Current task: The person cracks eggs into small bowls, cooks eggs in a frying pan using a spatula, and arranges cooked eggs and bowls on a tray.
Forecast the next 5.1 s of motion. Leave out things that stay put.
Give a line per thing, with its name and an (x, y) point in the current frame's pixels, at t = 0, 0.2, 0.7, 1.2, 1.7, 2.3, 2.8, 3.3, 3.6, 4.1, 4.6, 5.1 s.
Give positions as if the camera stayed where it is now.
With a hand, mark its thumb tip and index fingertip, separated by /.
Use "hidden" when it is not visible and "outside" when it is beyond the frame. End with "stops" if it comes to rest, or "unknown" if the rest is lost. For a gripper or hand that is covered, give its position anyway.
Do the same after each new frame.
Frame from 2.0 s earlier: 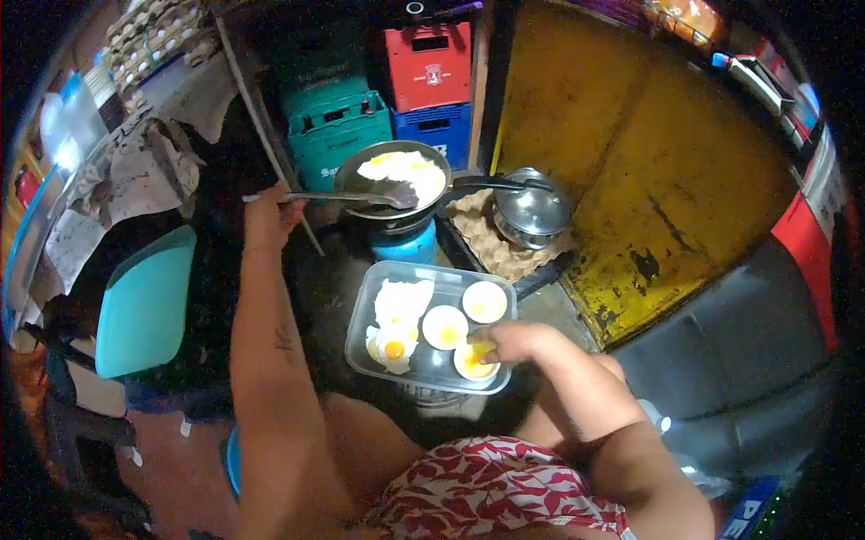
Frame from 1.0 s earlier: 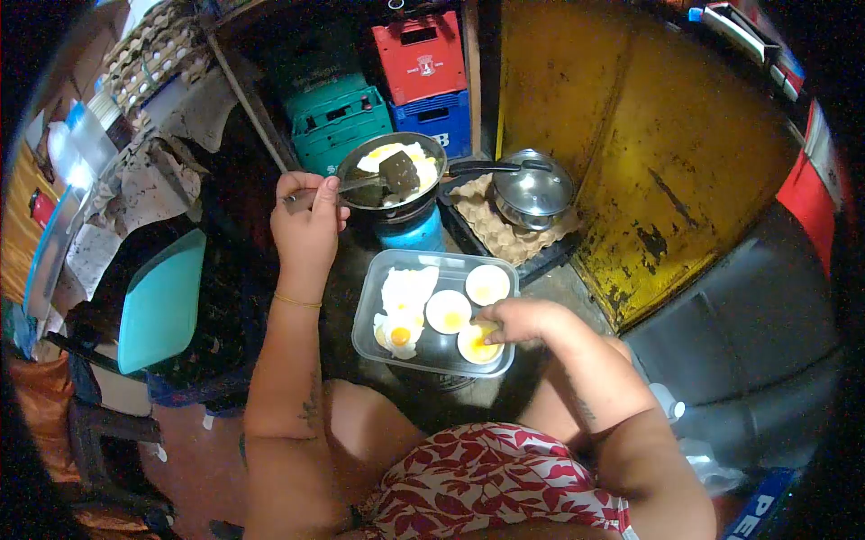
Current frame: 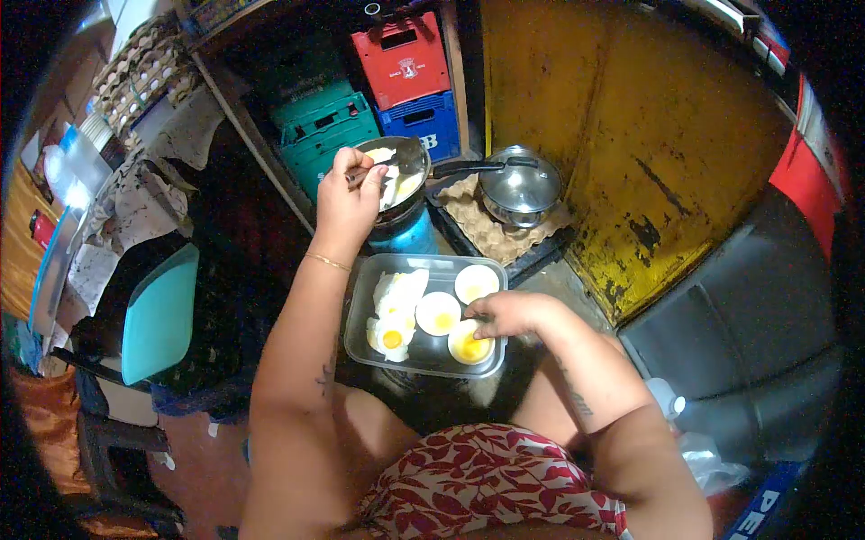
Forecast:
metal spatula: (383, 166) (377, 175) (357, 186) (381, 190) (328, 191) (340, 218) (303, 191) (309, 190) (343, 220) (391, 175) (430, 148) (429, 150)
fried egg: (404, 189) (392, 196) (387, 197) (394, 195) (359, 201) stops
left hand: (382, 166)/(369, 167) (370, 178)/(358, 180) (355, 192)/(342, 195) (388, 194)/(372, 193) (320, 211)/(309, 213) (324, 227)/(316, 232) (295, 198)/(282, 202) (300, 194)/(288, 201) (363, 265)/(352, 262) (407, 312)/(392, 290) (419, 323)/(408, 306) (425, 323)/(415, 309)
right hand: (477, 339)/(470, 315) (476, 341)/(469, 315) (469, 346)/(464, 320) (474, 340)/(468, 316) (472, 340)/(465, 315) (468, 342)/(461, 318) (468, 342)/(461, 317) (447, 320)/(440, 303) (374, 229)/(364, 243) (433, 193)/(428, 185) (457, 131)/(459, 132) (451, 137)/(451, 135)

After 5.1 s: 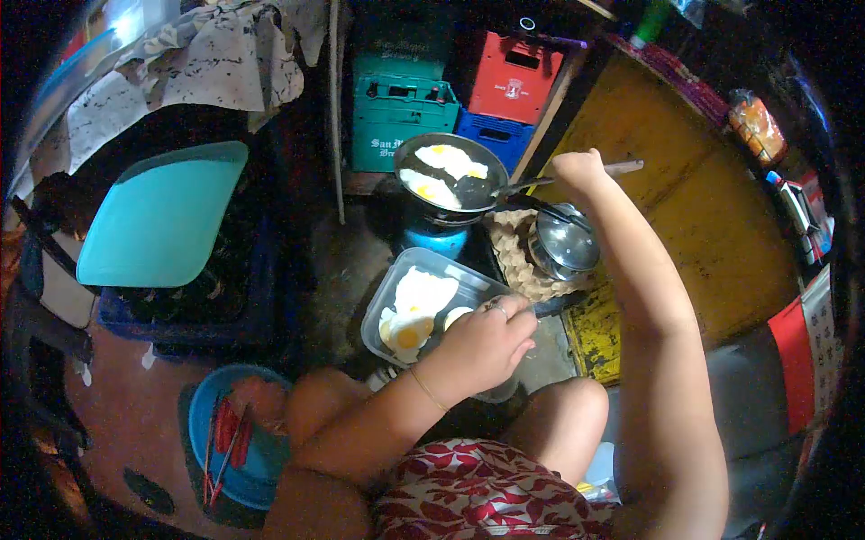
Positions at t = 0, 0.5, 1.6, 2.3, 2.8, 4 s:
metal spatula: (538, 181) (526, 189) (496, 195) (491, 183) (495, 197) (510, 208)
fried egg: (430, 189) (430, 189) (417, 175) (411, 169) (414, 175) (440, 162)
left hand: (530, 344)/(526, 329) (532, 350)/(529, 337) (529, 354)/(523, 343) (520, 346)/(515, 339) (524, 348)/(520, 336) (525, 369)/(518, 358)
right hand: (565, 182)/(562, 179) (545, 187)/(543, 187) (512, 197)/(511, 198) (508, 186)/(498, 183) (508, 205)/(502, 198) (526, 221)/(521, 215)

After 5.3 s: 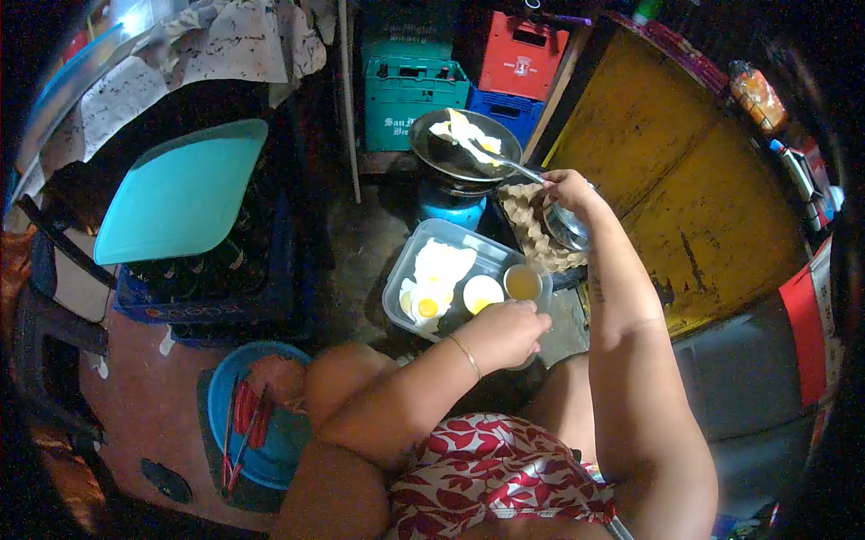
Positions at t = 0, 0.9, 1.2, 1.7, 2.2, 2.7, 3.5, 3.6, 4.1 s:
metal spatula: (522, 170) (527, 170) (535, 173) (510, 278) (489, 274) (496, 256) (523, 263) (513, 260) (480, 298)
fried egg: (461, 128) (464, 127) (472, 131) (429, 255) (427, 263) stops
left hand: (536, 344)/(531, 331) (525, 360)/(526, 341) (531, 382)/(533, 366) (530, 386)/(533, 373) (520, 382)/(520, 375) (527, 371)/(533, 362) (513, 378)/(504, 364) (511, 377)/(502, 363) (474, 404)/(476, 350)
right hand: (541, 183)/(538, 180) (551, 186)/(548, 180) (567, 195)/(563, 186) (537, 284)/(533, 277) (509, 279)/(502, 272) (486, 269)/(486, 266) (556, 277)/(550, 265) (547, 286)/(540, 273) (478, 304)/(471, 303)

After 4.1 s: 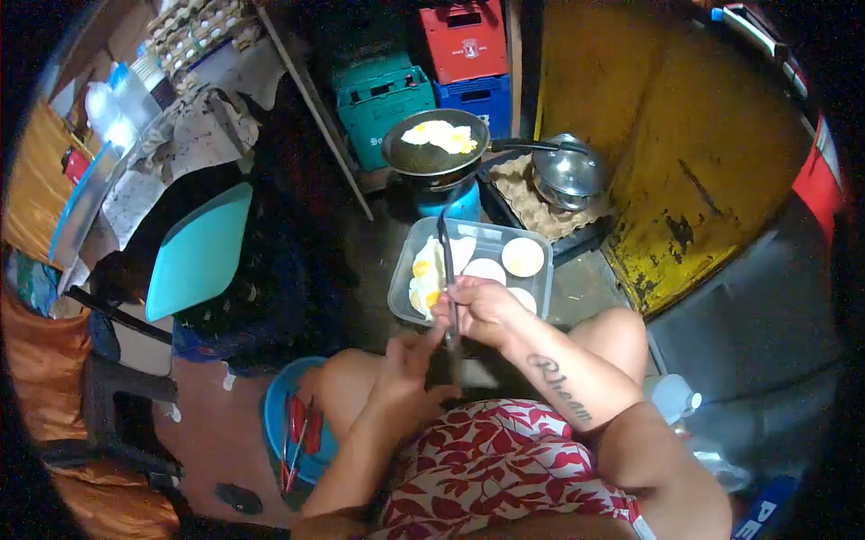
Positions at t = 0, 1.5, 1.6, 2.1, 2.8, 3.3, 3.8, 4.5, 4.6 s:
metal spatula: (449, 281) (373, 154) (386, 149) (391, 135) (400, 124) (436, 130) (436, 150) (376, 157) (379, 157)
fried egg with broken yolk: (457, 139) (457, 139) (457, 139) (457, 139) (457, 139) (457, 139) (469, 142) stops
left hand: (447, 380)/(433, 329) (321, 131)/(325, 140) (333, 124)/(339, 133) (359, 88)/(352, 102) (368, 97)/(360, 109) (431, 145)/(423, 143) (429, 172)/(421, 168) (320, 138)/(317, 147) (324, 138)/(324, 146)
right hand: (448, 287)/(442, 287) (557, 245)/(557, 244) (555, 246)/(554, 245) (558, 246)/(558, 247) (553, 249)/(554, 250) (544, 250)/(544, 250) stops

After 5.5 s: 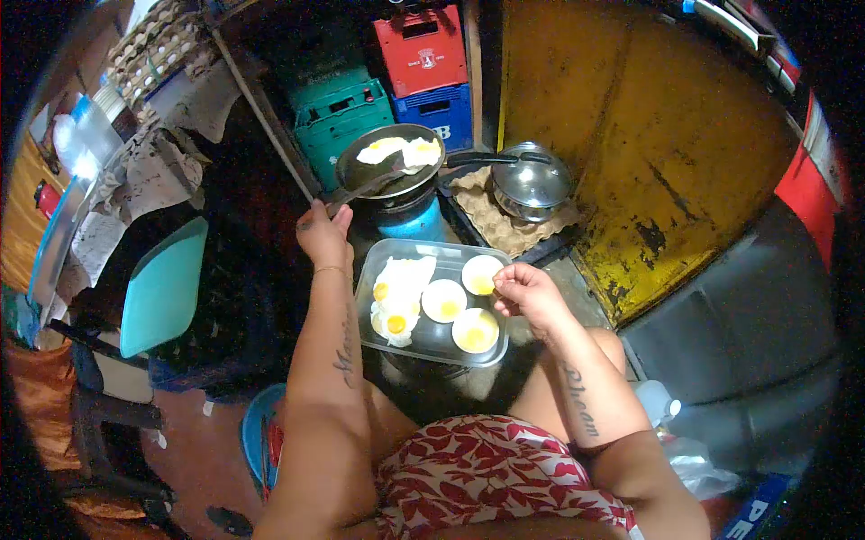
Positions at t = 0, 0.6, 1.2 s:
fried egg with broken yolk: (422, 153) (422, 151) (395, 164)
left hand: (321, 197)/(326, 202) (321, 207)/(328, 210) (290, 237)/(299, 239)

